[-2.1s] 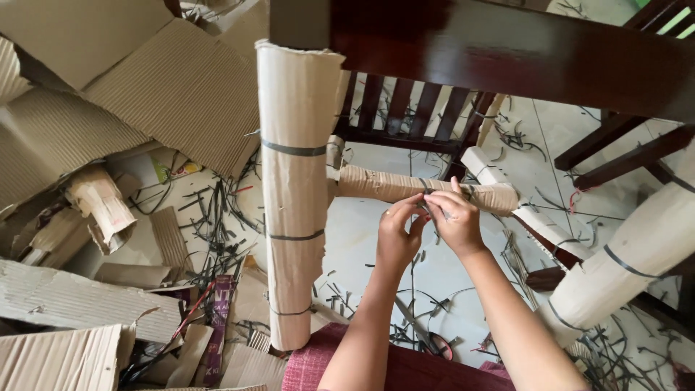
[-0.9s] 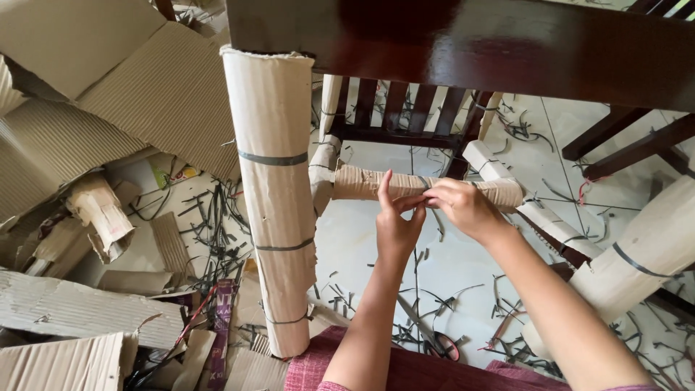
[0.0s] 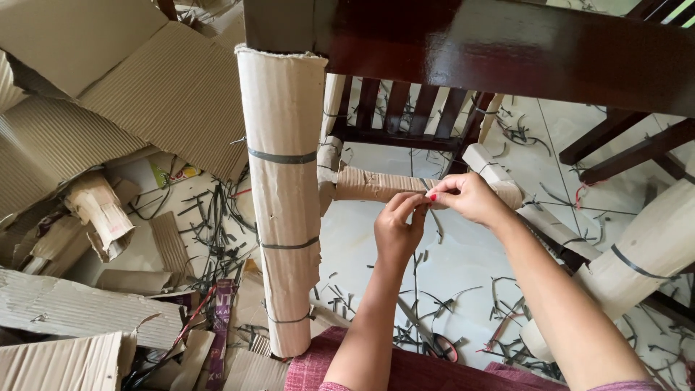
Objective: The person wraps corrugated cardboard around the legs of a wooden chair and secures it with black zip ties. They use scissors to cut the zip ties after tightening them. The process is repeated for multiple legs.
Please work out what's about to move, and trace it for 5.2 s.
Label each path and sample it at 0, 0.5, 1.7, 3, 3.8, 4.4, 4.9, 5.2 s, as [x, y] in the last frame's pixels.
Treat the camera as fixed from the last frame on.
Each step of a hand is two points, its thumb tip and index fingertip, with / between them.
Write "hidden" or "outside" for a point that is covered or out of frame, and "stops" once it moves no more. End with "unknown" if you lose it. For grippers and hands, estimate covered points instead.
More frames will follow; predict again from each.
left hand: [423, 202]/[428, 202] [416, 206]/[423, 207] [420, 191]/[426, 187] [418, 194]/[398, 160] [413, 190]/[396, 171] [414, 191]/[380, 157] [412, 192]/[389, 159] [412, 191]/[385, 155]
right hand: [433, 197]/[429, 198] [434, 182]/[430, 184] [420, 179]/[419, 183] [424, 185]/[421, 181] [421, 184]/[416, 183] [426, 185]/[420, 189] [419, 181]/[416, 183] [422, 183]/[414, 176]

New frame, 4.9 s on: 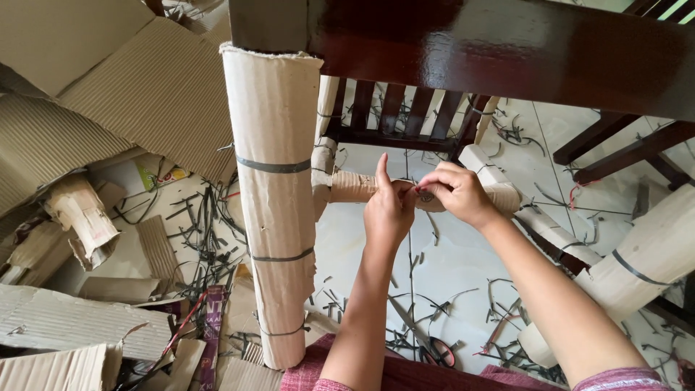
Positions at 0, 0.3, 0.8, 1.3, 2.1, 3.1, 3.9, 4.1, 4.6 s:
left hand: [413, 193]/[389, 159] [412, 192]/[384, 156] [412, 190]/[388, 159] [412, 191]/[394, 182] [415, 189]/[400, 180] [420, 198]/[392, 156] [417, 195]/[386, 156] [416, 195]/[389, 155] [415, 192]/[393, 157]
right hand: [419, 182]/[417, 184] [422, 184]/[414, 177] [422, 186]/[422, 183] [423, 174]/[420, 172] [427, 193]/[425, 200] [426, 181]/[425, 170] [428, 183]/[431, 180] [424, 180]/[425, 184] [424, 185]/[419, 185]

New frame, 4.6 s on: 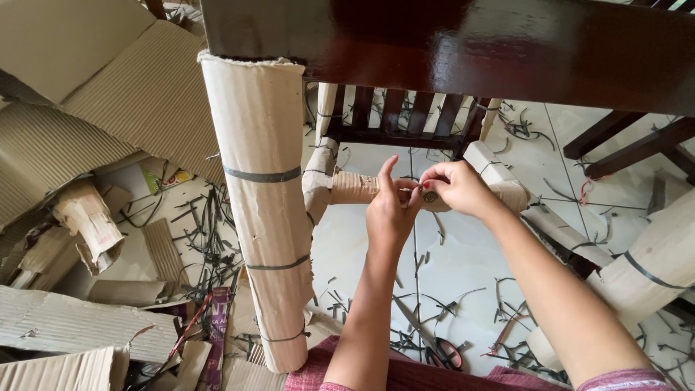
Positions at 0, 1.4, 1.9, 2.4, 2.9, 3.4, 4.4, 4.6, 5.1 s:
black-handled scissors: [425, 335] [425, 335] [425, 335] [422, 325] [423, 293] [418, 288] [508, 308] [498, 301] [478, 284]
left hand: [417, 192]/[393, 157] [413, 201]/[412, 201] [408, 220]/[410, 221] [402, 277]/[398, 258] [403, 276]/[401, 257] [405, 272]/[400, 252] [430, 282]/[429, 275] [412, 230]/[412, 223] [432, 186]/[429, 182]
right hand: [426, 184]/[421, 184] [428, 177]/[423, 175] [441, 176]/[439, 162] [421, 322]/[422, 326] [411, 291]/[422, 290] [413, 318]/[427, 315] [515, 354]/[506, 352] [481, 344]/[477, 332] [465, 331]/[466, 323]

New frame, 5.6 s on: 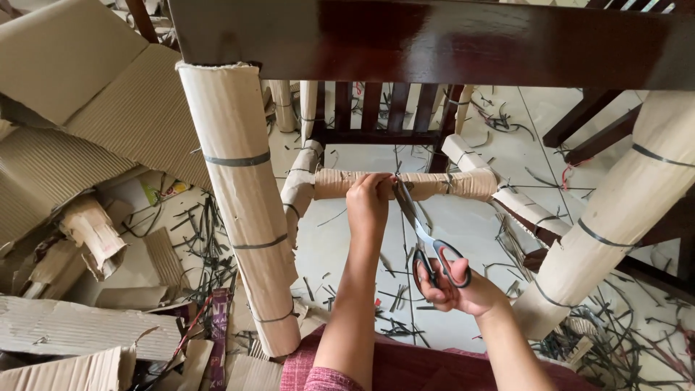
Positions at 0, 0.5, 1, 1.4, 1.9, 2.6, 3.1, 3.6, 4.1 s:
black-handled scissors: [424, 234] [423, 227] [420, 216] [444, 200] [426, 170] [436, 184] [448, 223] [425, 234] [421, 229]
left hand: [388, 178]/[390, 178] [389, 179]/[390, 181] [387, 179]/[388, 180] [373, 173]/[375, 169] [368, 181]/[371, 170] [385, 182]/[366, 168] [369, 184]/[379, 181] [371, 188]/[375, 185] [367, 191]/[375, 189]
right hand: [465, 261]/[421, 278] [455, 240]/[426, 264] [460, 225]/[429, 252] [468, 200]/[440, 232] [447, 184]/[455, 176] [463, 203]/[457, 189] [480, 245]/[453, 267] [456, 244]/[428, 275] [445, 234]/[422, 263]

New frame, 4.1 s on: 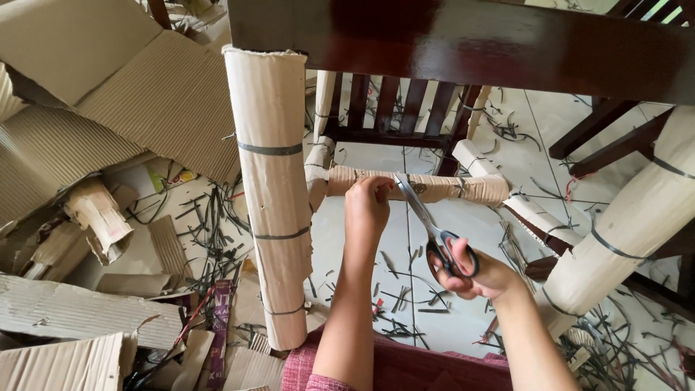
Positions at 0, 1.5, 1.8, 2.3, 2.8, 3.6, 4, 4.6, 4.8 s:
black-handled scissors: [432, 228] [422, 316] stops
black plastic tie strip: hidden hidden hidden hidden hidden [603, 335] [659, 377] [527, 357] [497, 343]
left hand: [383, 187]/[392, 185] [405, 289]/[408, 268] [394, 310]/[394, 292] outside/[477, 373] outside outside/[549, 379] outside/[545, 383] [531, 323]/[530, 307] [489, 281]/[490, 284]
right hand: [460, 233]/[433, 261] [447, 273]/[439, 271] [461, 323]/[460, 309] [552, 340]/[538, 331] [545, 333]/[554, 347] [600, 348]/[605, 345] [690, 351]/[678, 339] [501, 318]/[503, 309] [475, 315]/[479, 312]

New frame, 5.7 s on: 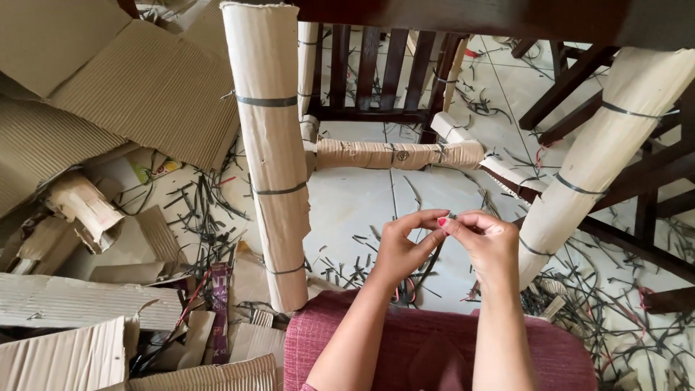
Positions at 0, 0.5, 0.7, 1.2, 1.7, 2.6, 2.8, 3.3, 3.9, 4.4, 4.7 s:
black plastic tie strip: [437, 250] [440, 223] [434, 217] [462, 225] [451, 232] [447, 229] [450, 230] [444, 227] [430, 220] [461, 208] [440, 219]
left hand: [447, 232]/[446, 215] [434, 222]/[431, 197] [442, 220]/[447, 233] [436, 257]/[442, 252] [447, 232]/[450, 226] [441, 232]/[447, 224] [444, 231]/[447, 222] [442, 227]/[445, 220] [437, 228]/[430, 224] [428, 217]/[428, 225] [438, 233]/[439, 224]
right hand: [442, 220]/[450, 221] [444, 220]/[446, 218] [443, 233]/[440, 230] [444, 260]/[440, 264] [453, 231]/[457, 230] [451, 231]/[450, 233] [453, 228]/[449, 231] [450, 227]/[447, 227] [434, 225]/[434, 228] [432, 239]/[429, 240] [432, 270]/[426, 270]

